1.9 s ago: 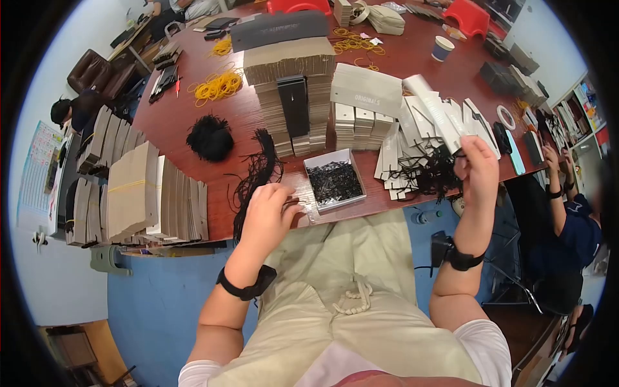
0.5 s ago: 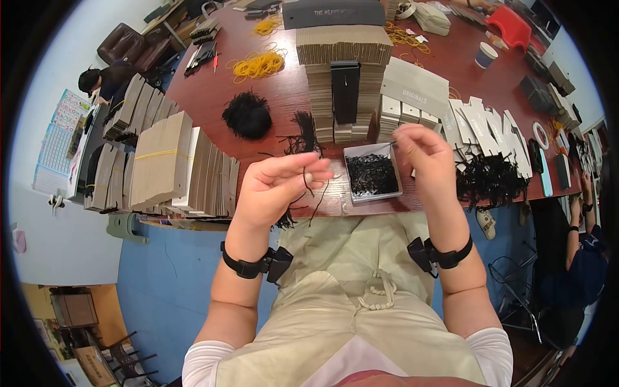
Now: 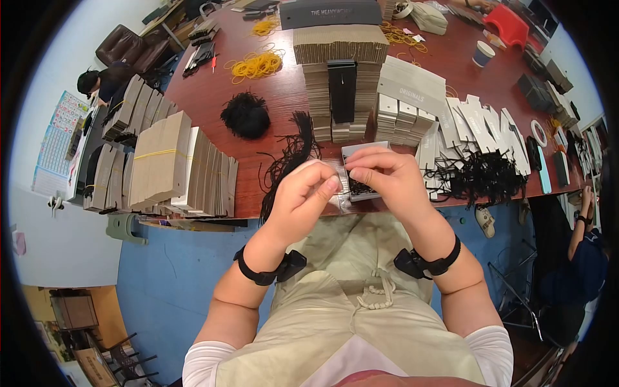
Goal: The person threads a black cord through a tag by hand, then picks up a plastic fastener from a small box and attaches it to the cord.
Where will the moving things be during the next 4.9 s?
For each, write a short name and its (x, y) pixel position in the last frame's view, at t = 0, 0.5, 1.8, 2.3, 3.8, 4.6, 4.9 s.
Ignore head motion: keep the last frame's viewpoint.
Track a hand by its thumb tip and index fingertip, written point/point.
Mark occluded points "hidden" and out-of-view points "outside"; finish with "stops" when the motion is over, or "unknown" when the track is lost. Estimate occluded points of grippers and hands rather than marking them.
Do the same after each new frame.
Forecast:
black cord: (340, 184) (341, 188) (344, 166) (335, 167) (346, 176) stops
left hand: (335, 179)/(334, 184) (324, 168)/(333, 168) (334, 172)/(342, 178) (330, 173)/(337, 178) (341, 178)/(343, 178) stops
right hand: (352, 175)/(349, 164) (353, 182)/(348, 175) (354, 163)/(353, 161) (364, 175)/(364, 171) (361, 170)/(361, 165) (354, 173)/(352, 170) (355, 176)/(350, 165)

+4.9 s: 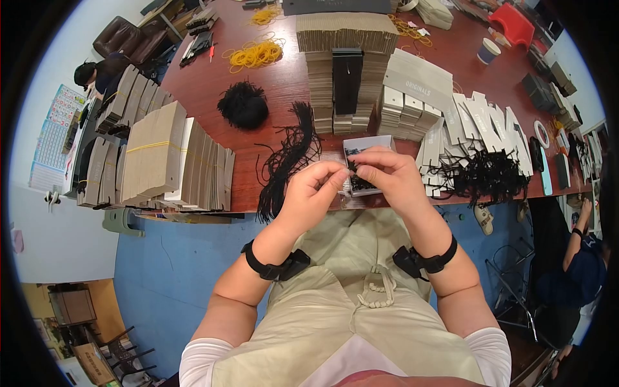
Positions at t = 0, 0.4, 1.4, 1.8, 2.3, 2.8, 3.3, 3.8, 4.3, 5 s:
black cord: (349, 171) (351, 175) (347, 185) (358, 168) (351, 167) (351, 166) (358, 158) (353, 161) (346, 172) (348, 174)
left hand: (344, 176)/(346, 173) (344, 179)/(347, 177) (343, 181)/(342, 179) (351, 173)/(349, 171) (341, 165)/(338, 163) (341, 175)/(344, 167) (344, 176)/(345, 172) (338, 162)/(343, 168) (337, 165)/(338, 172) (337, 171)/(339, 180)
right hand: (358, 171)/(353, 159) (355, 178)/(349, 166) (350, 190)/(352, 186) (355, 176)/(358, 173) (356, 167)/(359, 168) (359, 166)/(368, 164) (357, 172)/(363, 170) (353, 170)/(359, 167) (358, 173)/(349, 165) (356, 178)/(354, 176)

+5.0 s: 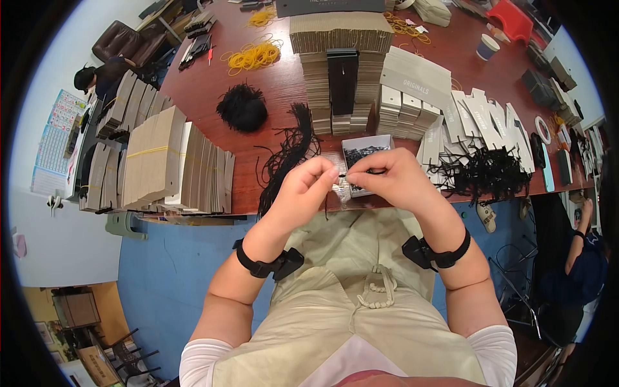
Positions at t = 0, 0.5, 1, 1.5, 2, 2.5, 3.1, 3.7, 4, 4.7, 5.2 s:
black cord: (346, 175) (352, 182) (331, 171) (325, 144) (328, 113) (331, 82) (324, 111) (324, 120) (327, 112) (349, 115) (321, 146)
gray paper tag with hole: hidden hidden hidden (349, 94) (352, 82) (345, 87) (358, 82) (330, 129) (333, 132) (341, 155) (339, 166)
left hand: (335, 172)/(337, 181) (338, 173)/(346, 173) (329, 154)/(339, 170) (323, 140)/(333, 119) (345, 79)/(340, 42) (322, 88)/(315, 82) (316, 125)/(320, 130) (310, 142)/(319, 148) (312, 147)/(321, 154) (304, 160)/(302, 156) (304, 149)/(303, 134)
right hand: (354, 179)/(352, 177) (370, 178)/(361, 170) (420, 103)/(421, 86) (362, 106)/(366, 101) (357, 107)/(363, 103) (353, 103)/(368, 91) (366, 87)/(377, 84) (348, 132)/(347, 122) (336, 87)/(328, 90) (392, 98)/(364, 77) (326, 150)/(316, 135)

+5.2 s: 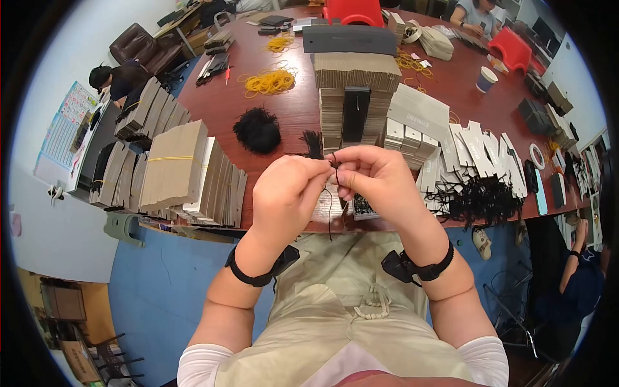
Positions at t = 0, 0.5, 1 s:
black cord: (336, 170) (350, 184) (352, 199)
gray paper tag with hole: (348, 189) (345, 197) (342, 203)
left hand: (322, 172)/(322, 159) (347, 207)/(347, 180) (344, 216)/(346, 183)
right hand: (339, 174)/(331, 161) (360, 172)/(357, 169) (361, 200)/(372, 212)

